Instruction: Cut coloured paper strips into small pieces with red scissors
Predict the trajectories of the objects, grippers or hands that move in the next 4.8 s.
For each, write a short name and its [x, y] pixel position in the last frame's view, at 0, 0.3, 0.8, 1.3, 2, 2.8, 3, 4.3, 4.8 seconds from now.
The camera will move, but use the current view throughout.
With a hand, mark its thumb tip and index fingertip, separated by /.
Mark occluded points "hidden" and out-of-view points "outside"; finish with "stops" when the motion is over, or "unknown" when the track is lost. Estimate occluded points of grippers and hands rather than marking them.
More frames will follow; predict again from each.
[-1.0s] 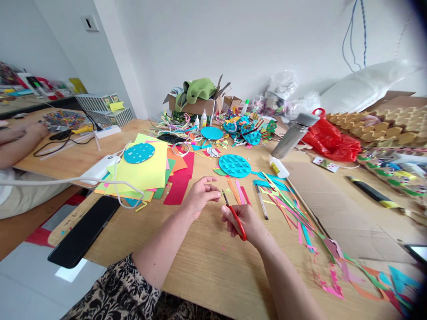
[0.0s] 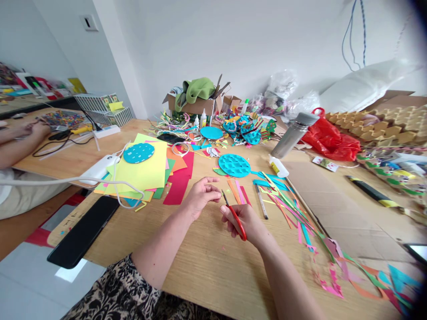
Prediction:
red-handled scissors: [234, 216] [234, 216] [235, 216] [235, 216] [235, 216] [235, 216] [235, 216] [240, 209] [241, 214]
left hand: [223, 195]/[220, 181] [223, 195]/[220, 181] [224, 196]/[220, 181] [224, 196]/[220, 182] [224, 197]/[221, 183] [223, 197]/[221, 183] [223, 197]/[221, 183] [204, 194]/[207, 185] [228, 204]/[228, 195]
right hand: [217, 208]/[224, 224] [217, 209]/[224, 224] [217, 208]/[225, 224] [218, 207]/[226, 223] [217, 208]/[225, 223] [217, 209]/[225, 223] [217, 208]/[226, 223] [223, 202]/[229, 216] [225, 202]/[228, 219]

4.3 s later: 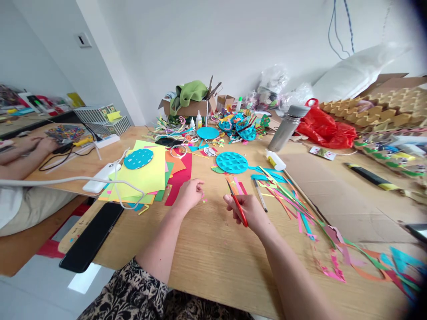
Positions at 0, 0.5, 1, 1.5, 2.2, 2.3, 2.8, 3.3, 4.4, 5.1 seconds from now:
red-handled scissors: [238, 204] [238, 208] [238, 200] [233, 205] [248, 202] [252, 201] [250, 205] [246, 209] stops
yellow-green paper strip: hidden [220, 196] [219, 199] [218, 202] [230, 189] [229, 182] [220, 167] [210, 172] [218, 177] [222, 181]
left hand: [204, 193]/[206, 184] [225, 200]/[225, 192] [218, 187]/[218, 187] [225, 196]/[222, 204] [233, 186]/[236, 186] [235, 184]/[237, 182] [235, 178]/[235, 179] [229, 180]/[227, 184] [234, 186]/[232, 186] [235, 189]/[233, 186]
right hand: [221, 198]/[228, 212] [222, 198]/[227, 214] [234, 195]/[230, 193] [233, 201]/[227, 199] [229, 195]/[233, 194] [231, 194]/[235, 192] [238, 191]/[238, 201] [229, 201]/[237, 219] [229, 200]/[237, 216] [230, 199]/[236, 216]

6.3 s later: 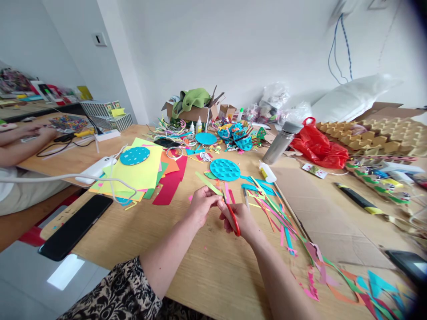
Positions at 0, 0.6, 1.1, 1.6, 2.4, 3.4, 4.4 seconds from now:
yellow-green paper strip: [209, 184] [216, 189] [216, 189] [217, 189] [219, 189] stops

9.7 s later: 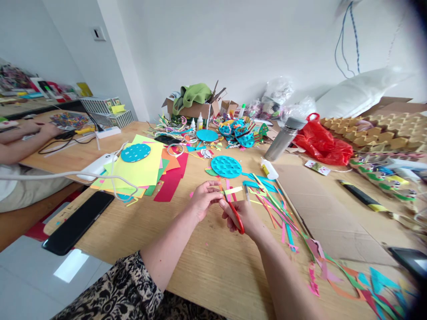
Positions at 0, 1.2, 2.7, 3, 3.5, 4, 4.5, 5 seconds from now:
yellow-green paper strip: [233, 190] [241, 198] [220, 189] [221, 188] [221, 188] [222, 191] stops
left hand: [223, 195]/[221, 184] [224, 196]/[220, 185] [224, 195]/[219, 184] [224, 195]/[220, 184] [224, 195]/[220, 184] [223, 194]/[220, 184] [226, 194]/[223, 198] [226, 195]/[223, 197]

